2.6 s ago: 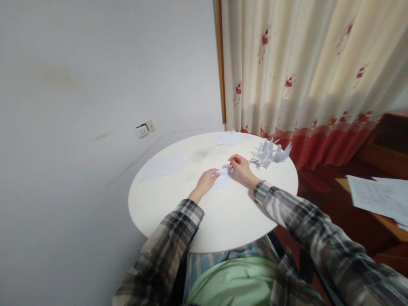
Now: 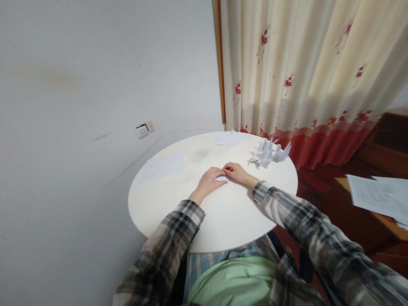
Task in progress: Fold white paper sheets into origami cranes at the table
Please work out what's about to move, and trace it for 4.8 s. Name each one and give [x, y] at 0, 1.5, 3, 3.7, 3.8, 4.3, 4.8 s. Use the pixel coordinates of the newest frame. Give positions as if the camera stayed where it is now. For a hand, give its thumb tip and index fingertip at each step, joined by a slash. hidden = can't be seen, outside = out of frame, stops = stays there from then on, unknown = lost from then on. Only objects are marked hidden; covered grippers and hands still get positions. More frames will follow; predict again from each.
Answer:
left hand: [227, 183]/[226, 177] [221, 176]/[222, 176] [219, 174]/[220, 171] [220, 175]/[220, 175] [221, 176]/[220, 175] [221, 177]/[220, 177] [223, 178]/[223, 178]

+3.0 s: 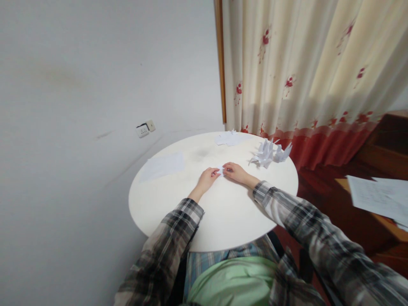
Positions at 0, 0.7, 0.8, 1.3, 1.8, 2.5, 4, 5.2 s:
left hand: [219, 174]/[220, 171] [221, 175]/[220, 175] [221, 176]/[220, 175] [221, 177]/[221, 177] [223, 178]/[223, 178] stops

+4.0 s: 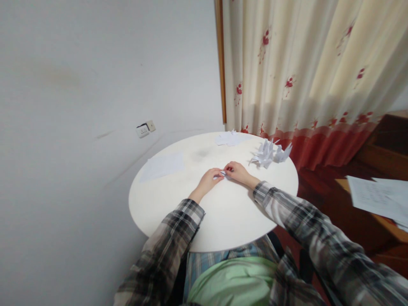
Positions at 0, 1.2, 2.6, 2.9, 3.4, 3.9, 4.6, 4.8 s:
left hand: [223, 178]/[224, 178] [224, 178]/[224, 177] [222, 177]/[223, 175] [223, 178]/[225, 174] [223, 177]/[224, 176] [219, 177]/[222, 175] [213, 172]/[215, 172] [214, 170]/[215, 169]
right hand: [227, 172]/[224, 172] [225, 174]/[223, 173] [223, 175]/[224, 176] [224, 171]/[224, 176] [226, 170]/[225, 174] [225, 171]/[224, 174] [225, 172]/[223, 171] [230, 166]/[228, 161]

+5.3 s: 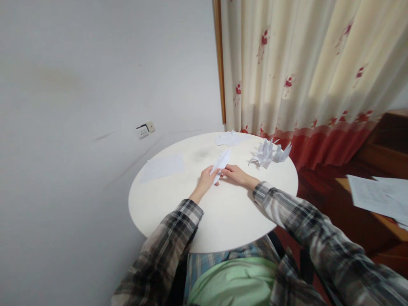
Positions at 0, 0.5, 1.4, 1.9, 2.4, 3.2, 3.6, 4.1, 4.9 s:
partly folded white paper crane: [221, 166] [223, 171] [224, 173] [226, 169] [229, 167] [233, 165] [232, 165] [230, 167] [232, 165]
left hand: [220, 169]/[220, 171] [226, 174]/[228, 173] [227, 175]/[229, 176] [226, 173]/[227, 176] [226, 174]/[226, 180] [224, 170]/[227, 180] [224, 169]/[223, 183] [228, 175]/[227, 181] [226, 172]/[226, 181]
right hand: [221, 171]/[221, 174] [222, 171]/[226, 178] [223, 167]/[224, 172] [227, 161]/[226, 163] [232, 158]/[230, 160] [240, 155]/[237, 156] [241, 154]/[238, 156] [234, 156]/[233, 159] [239, 154]/[236, 156]

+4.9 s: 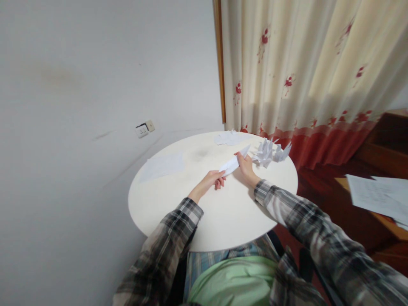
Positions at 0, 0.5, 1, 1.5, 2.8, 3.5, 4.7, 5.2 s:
partly folded white paper crane: [232, 164] [226, 171] [226, 171] [226, 172] [222, 171] [219, 171] stops
left hand: [225, 171]/[226, 180] [227, 173]/[228, 175] [228, 175]/[227, 178] [228, 175]/[228, 177] [222, 168]/[223, 172] [219, 169]/[212, 167] [219, 170]/[218, 167] [219, 170]/[218, 169]
right hand: [239, 154]/[236, 156] [226, 161]/[226, 163] [222, 169]/[223, 171] [226, 162]/[225, 166] [223, 168]/[224, 168] [222, 169]/[225, 166] [222, 171]/[224, 165] [222, 171]/[223, 168]

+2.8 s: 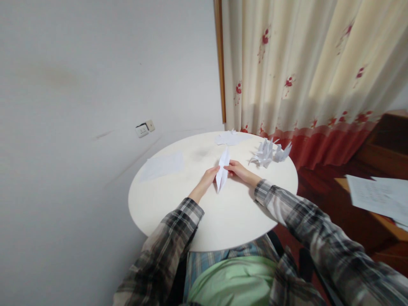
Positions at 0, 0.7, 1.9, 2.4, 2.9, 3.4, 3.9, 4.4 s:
left hand: [222, 168]/[223, 172] [219, 169]/[213, 167] [220, 170]/[218, 167] stops

